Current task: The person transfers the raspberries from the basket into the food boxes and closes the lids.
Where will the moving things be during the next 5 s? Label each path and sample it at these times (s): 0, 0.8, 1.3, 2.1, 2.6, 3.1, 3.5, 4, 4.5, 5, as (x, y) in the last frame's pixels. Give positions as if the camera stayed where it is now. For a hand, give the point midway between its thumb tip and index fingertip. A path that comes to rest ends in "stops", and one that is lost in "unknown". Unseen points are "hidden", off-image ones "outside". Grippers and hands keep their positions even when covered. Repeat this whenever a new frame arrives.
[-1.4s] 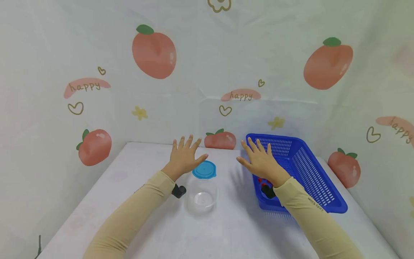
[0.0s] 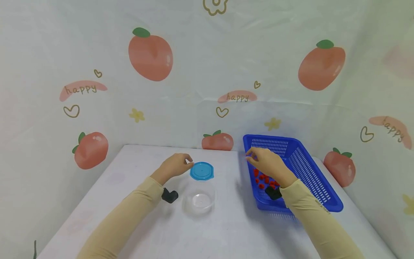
left hand: (190, 165) (189, 178) (188, 185) (188, 189) stops
right hand: (245, 159) (258, 154) (263, 157) (264, 168) (267, 173) (266, 178) (265, 180) stops

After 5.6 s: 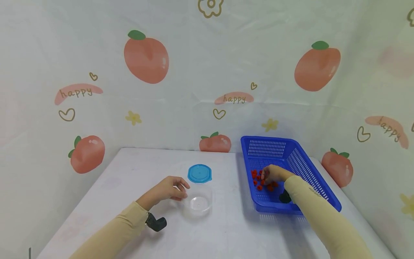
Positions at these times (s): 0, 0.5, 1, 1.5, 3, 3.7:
red raspberry: (263, 182) (261, 175) (262, 163) (262, 154) (224, 173) (212, 190)
right hand: (263, 184) (262, 177) (263, 165) (262, 157) (223, 176) (211, 193)

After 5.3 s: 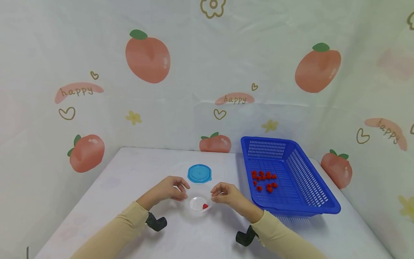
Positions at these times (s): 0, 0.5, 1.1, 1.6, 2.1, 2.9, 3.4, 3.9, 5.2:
right hand: (209, 198) (211, 199) (222, 185) (248, 153) (261, 149) (268, 162) (269, 173) (270, 177) (271, 183)

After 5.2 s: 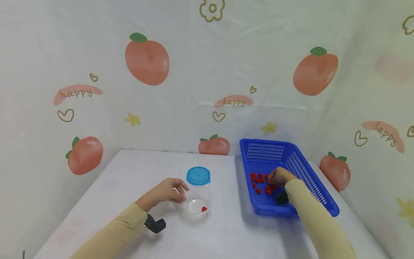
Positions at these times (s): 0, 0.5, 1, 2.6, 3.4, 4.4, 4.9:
red raspberry: (269, 180) (268, 178) (265, 168) (238, 156) (213, 186) (205, 201) (194, 201)
right hand: (270, 185) (269, 182) (264, 170) (235, 158) (209, 188) (204, 200) (205, 199)

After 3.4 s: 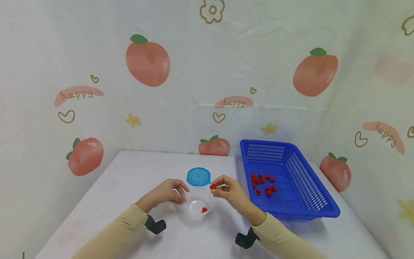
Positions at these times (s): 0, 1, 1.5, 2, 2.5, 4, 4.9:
red raspberry: (213, 187) (205, 202) (195, 201) stops
right hand: (210, 189) (205, 200) (205, 200) (206, 199) (215, 181) (276, 157) (273, 177)

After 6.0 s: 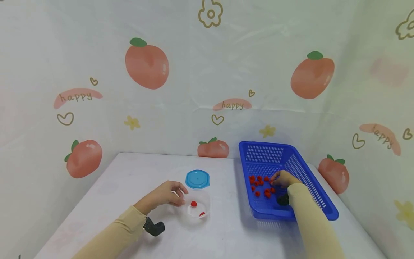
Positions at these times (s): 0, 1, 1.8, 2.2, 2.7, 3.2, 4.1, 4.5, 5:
red raspberry: (272, 182) (269, 173) (268, 151) (264, 144) (246, 146) (221, 167) (203, 198) (204, 199) (198, 213)
right hand: (272, 185) (269, 176) (266, 151) (262, 144) (244, 147) (219, 169) (200, 199) stops

